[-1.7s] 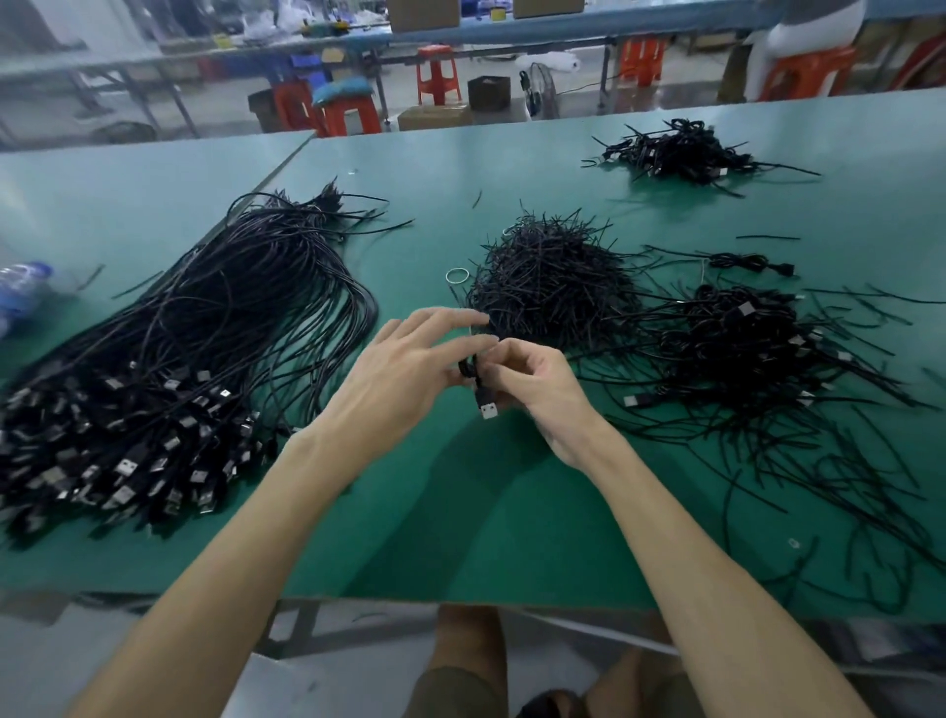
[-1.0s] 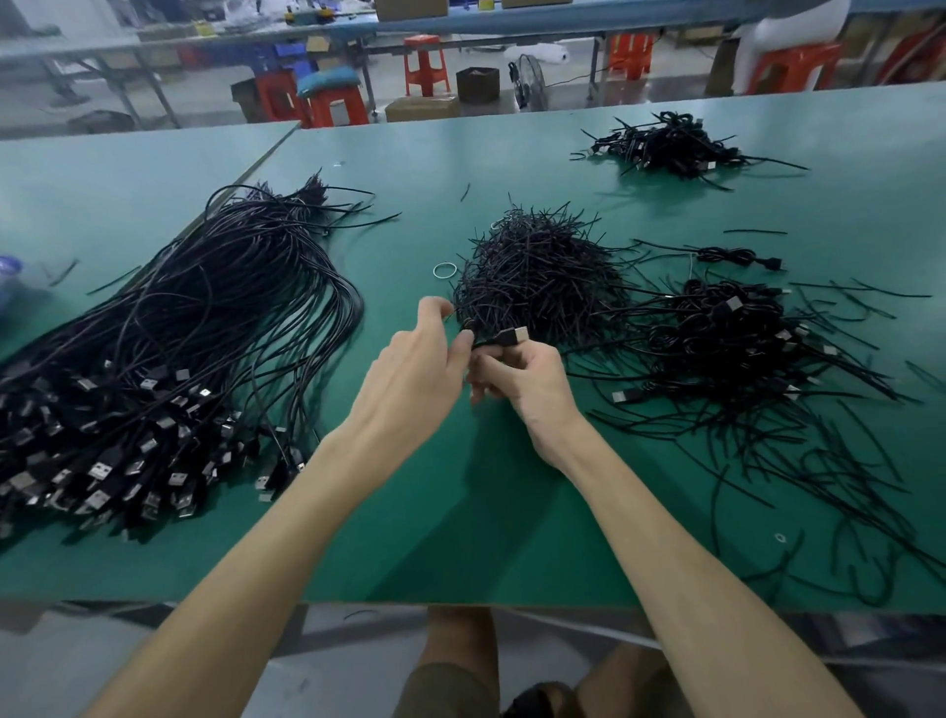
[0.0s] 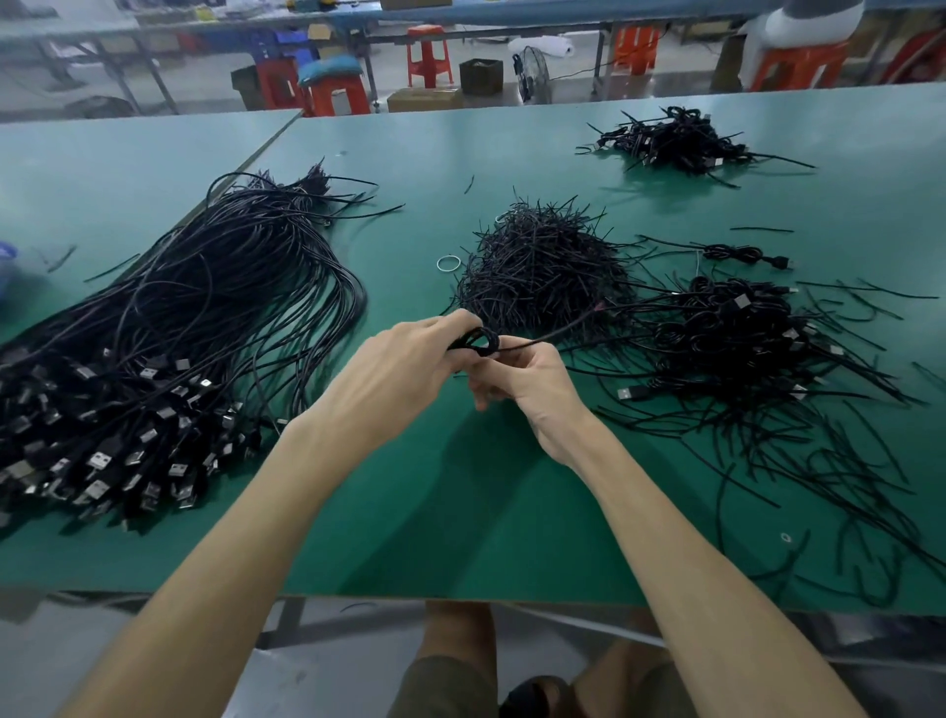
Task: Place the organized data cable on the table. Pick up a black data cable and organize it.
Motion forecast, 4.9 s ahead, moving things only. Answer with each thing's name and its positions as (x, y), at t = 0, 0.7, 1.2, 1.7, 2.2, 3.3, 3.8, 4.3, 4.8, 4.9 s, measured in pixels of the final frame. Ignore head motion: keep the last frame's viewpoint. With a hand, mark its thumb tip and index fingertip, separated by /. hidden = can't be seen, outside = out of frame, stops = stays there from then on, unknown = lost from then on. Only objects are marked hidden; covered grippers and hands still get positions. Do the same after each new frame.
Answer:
black USB data cable: (476, 342) (450, 362) (454, 360) (454, 367) (505, 363) (741, 330) hidden hidden hidden hidden
black USB data cable: hidden hidden hidden hidden hidden (358, 335) (470, 333) (516, 336) (466, 397) (466, 387)
left hand: (474, 346)/(477, 335) (429, 336)/(457, 304) (459, 348)/(434, 368) (454, 327)/(429, 375) (459, 347)/(476, 350) (384, 374)/(367, 384) (548, 368)/(528, 382) (459, 315)/(505, 331) (417, 309)/(431, 336) (409, 303)/(419, 337)
right hand: (464, 363)/(469, 372) (463, 365)/(468, 372) (458, 370)/(465, 376) (469, 361)/(471, 372) (498, 338)/(504, 347) (705, 320)/(734, 321) (652, 337)/(672, 280) (552, 382)/(535, 415) (490, 443)/(506, 459) (496, 439)/(515, 466)

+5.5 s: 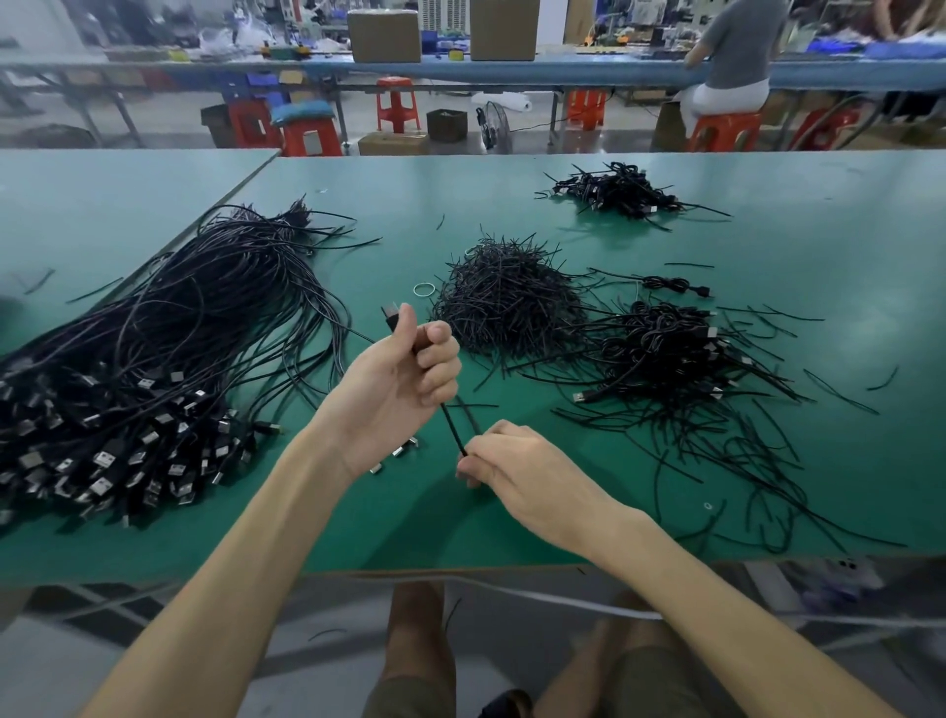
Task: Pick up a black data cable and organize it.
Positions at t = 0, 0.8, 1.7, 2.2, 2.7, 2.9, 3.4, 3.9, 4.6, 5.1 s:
black USB data cable: (449, 420) (425, 351) (430, 368) (427, 344) (435, 376) (425, 366) (429, 354) (437, 363) (431, 368) (440, 368)
left hand: (414, 301)/(437, 344) (427, 336)/(446, 340) (430, 379)/(408, 394) (406, 306)/(458, 308) (438, 381)/(414, 398) (423, 387)/(419, 396) (415, 315)/(458, 308) (438, 315)/(451, 346) (433, 351)/(437, 373) (438, 356)/(452, 371)
right hand: (463, 462)/(478, 478) (435, 330)/(452, 381) (453, 363)/(466, 381) (454, 361)/(455, 385) (454, 370)/(464, 386) (455, 353)/(458, 372) (453, 359)/(455, 373) (431, 388)/(448, 356) (426, 394)/(431, 370) (432, 388)/(433, 356)

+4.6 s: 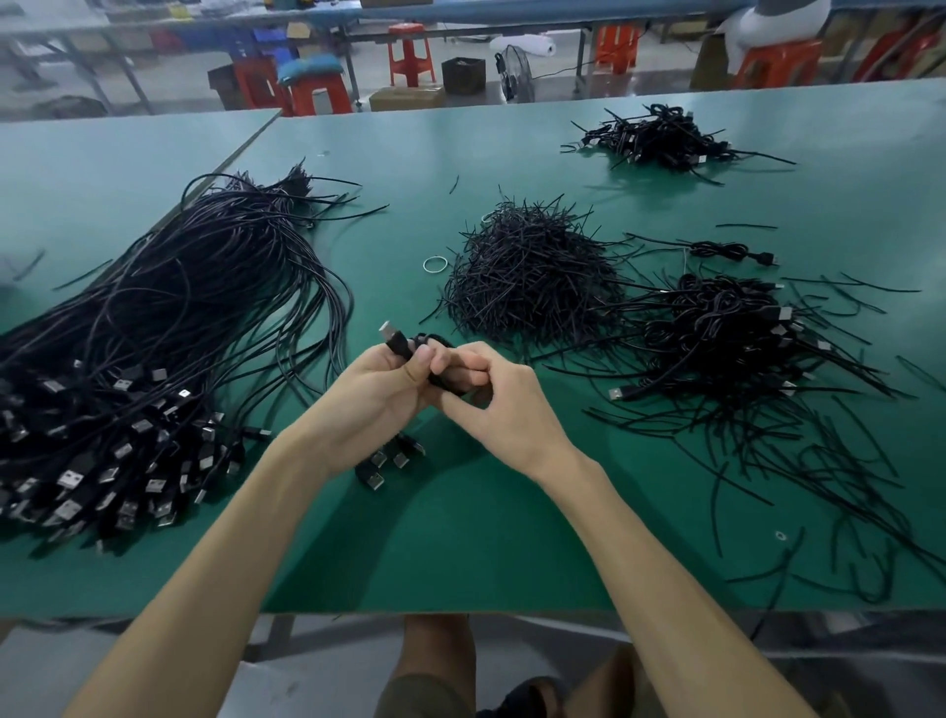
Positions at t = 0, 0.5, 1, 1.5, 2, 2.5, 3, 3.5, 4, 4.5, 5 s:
black USB data cable: (438, 366) (449, 364) (451, 365) (437, 379) (423, 323) (410, 318) (420, 324) (425, 325) (429, 327) (446, 345) (440, 341)
black twist tie: hidden hidden hidden hidden hidden hidden hidden hidden (477, 332) (459, 354) (448, 362)
left hand: (439, 347)/(444, 374) (445, 351)/(462, 369) (448, 366)/(425, 355) (456, 380)/(429, 387) (412, 316)/(417, 360) (399, 319)/(410, 356) (411, 321)/(421, 365) (416, 323)/(422, 366) (419, 324)/(428, 368) (443, 332)/(444, 376) (428, 326)/(439, 364)
right hand: (433, 394)/(439, 366) (440, 387)/(441, 349) (457, 386)/(449, 343) (479, 392)/(448, 385) (510, 342)/(544, 295) (511, 357)/(529, 315) (512, 360)/(505, 318) (515, 344)/(501, 331) (483, 340)/(487, 324) (467, 364)/(466, 353) (454, 373)/(461, 353)

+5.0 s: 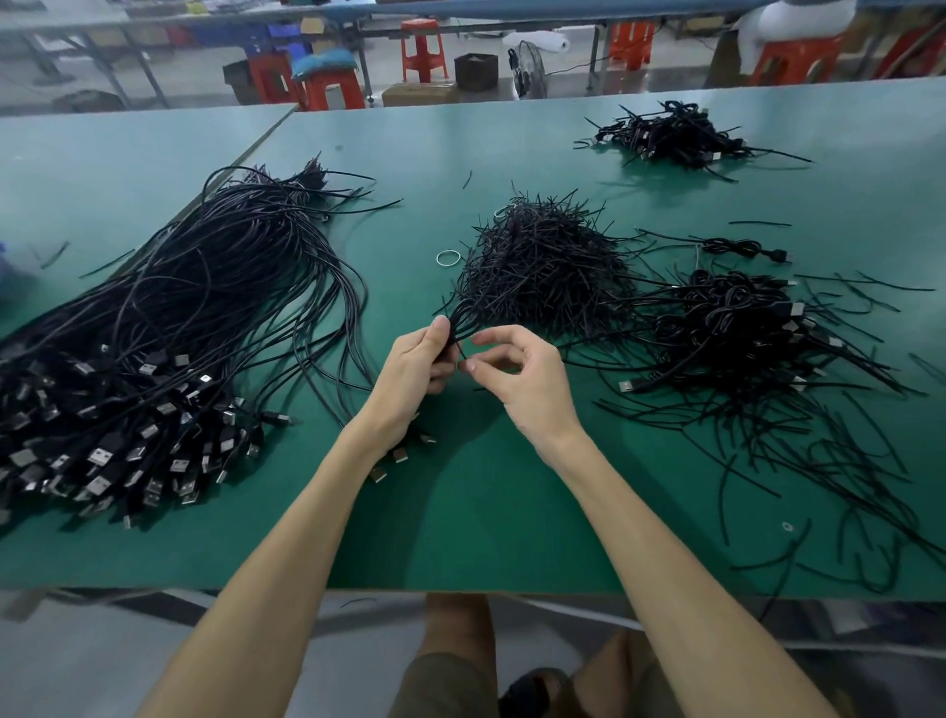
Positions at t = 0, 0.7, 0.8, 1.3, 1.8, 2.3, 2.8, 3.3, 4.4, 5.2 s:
black USB data cable: (454, 332) (479, 348) (477, 348) (474, 348) (469, 343) (472, 343) (471, 358) (473, 367) (475, 361) (462, 367)
black twist tie: (461, 352) (464, 357) (464, 357) (466, 360) (469, 355) (471, 355) (482, 351) hidden hidden hidden
left hand: (442, 317)/(453, 354) (462, 334)/(481, 367) (462, 332)/(495, 340) (462, 334)/(458, 373) (458, 331)/(452, 371) (458, 332)/(456, 372) (467, 326)/(463, 351) (444, 357)/(505, 322) (460, 369)/(490, 336) (443, 328)/(467, 296)
right hand: (467, 364)/(475, 343) (451, 363)/(459, 333) (451, 364)/(459, 335) (485, 372)/(473, 358) (480, 358)/(474, 354) (481, 359)/(475, 357) (491, 355)/(491, 357) (480, 358)/(478, 355) (476, 359)/(472, 362) (464, 371)/(467, 373)

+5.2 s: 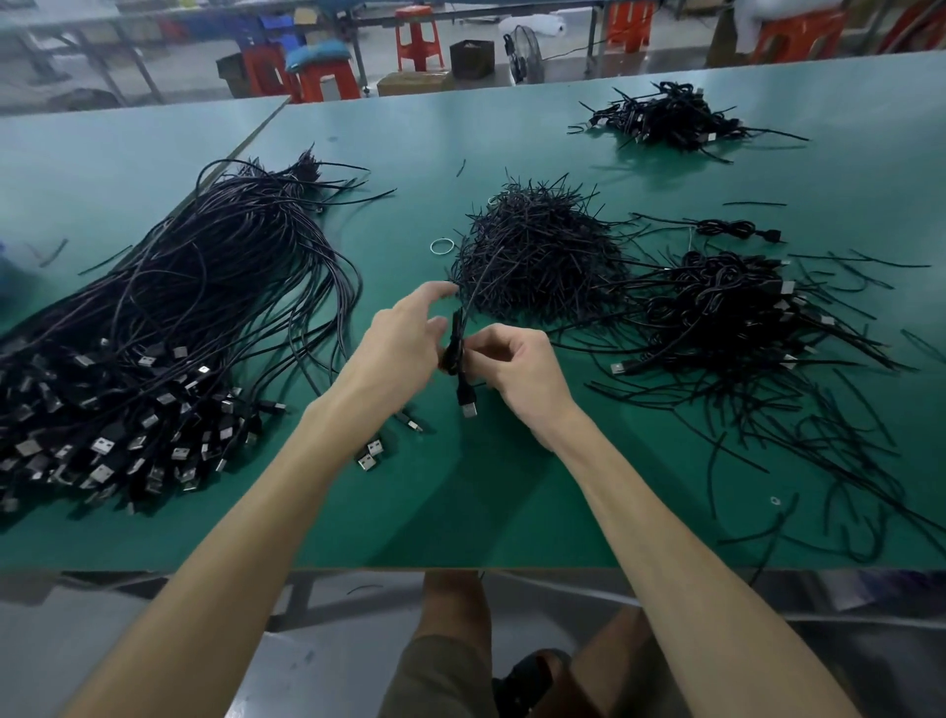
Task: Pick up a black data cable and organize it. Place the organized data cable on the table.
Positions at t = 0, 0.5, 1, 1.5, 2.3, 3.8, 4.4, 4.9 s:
black USB data cable: (454, 352) (452, 355) (451, 341) (464, 349) (464, 354) (722, 299) stops
black USB data cable: hidden hidden hidden hidden hidden (373, 383) (495, 406) (486, 394)
left hand: (434, 314)/(458, 282) (439, 365)/(457, 338) (455, 317)/(441, 303) (456, 349)/(481, 327) (471, 310)/(448, 327) (369, 385)/(371, 381) (498, 405)/(499, 409) (486, 318)/(495, 334)
right hand: (456, 356)/(459, 358) (460, 365)/(455, 358) (463, 355)/(460, 355) (462, 361)/(458, 359) (468, 352)/(464, 350) (718, 271)/(751, 286) (685, 290)/(734, 288) (654, 347)/(718, 287)

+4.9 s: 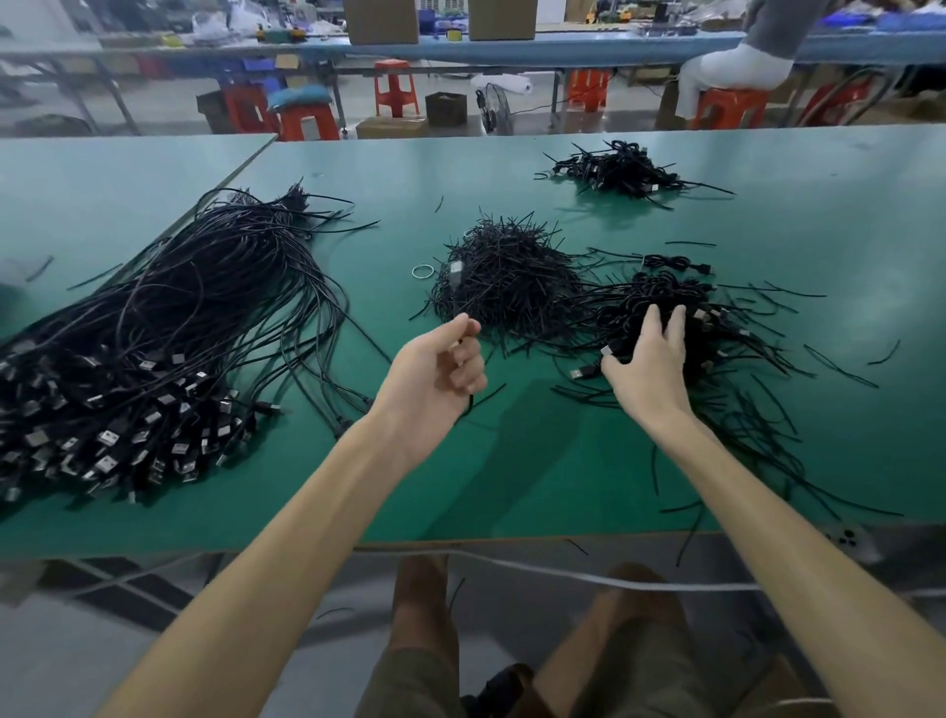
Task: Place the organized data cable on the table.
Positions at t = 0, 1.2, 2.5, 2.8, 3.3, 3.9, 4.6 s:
black USB data cable: (467, 388) (462, 394) (422, 362) (382, 338) (453, 400) (411, 364) (434, 381)
left hand: (467, 324)/(474, 336) (478, 402)/(476, 446) (443, 359)/(462, 379) (350, 285)/(410, 276) (474, 415)/(444, 453) (405, 323)/(456, 321) (417, 331)/(422, 353)
right hand: (608, 356)/(658, 306) (485, 379)/(493, 394) (437, 322)/(478, 390) (436, 366)/(459, 425) (454, 368)/(486, 387) (426, 350)/(431, 401) (418, 399)/(421, 348)

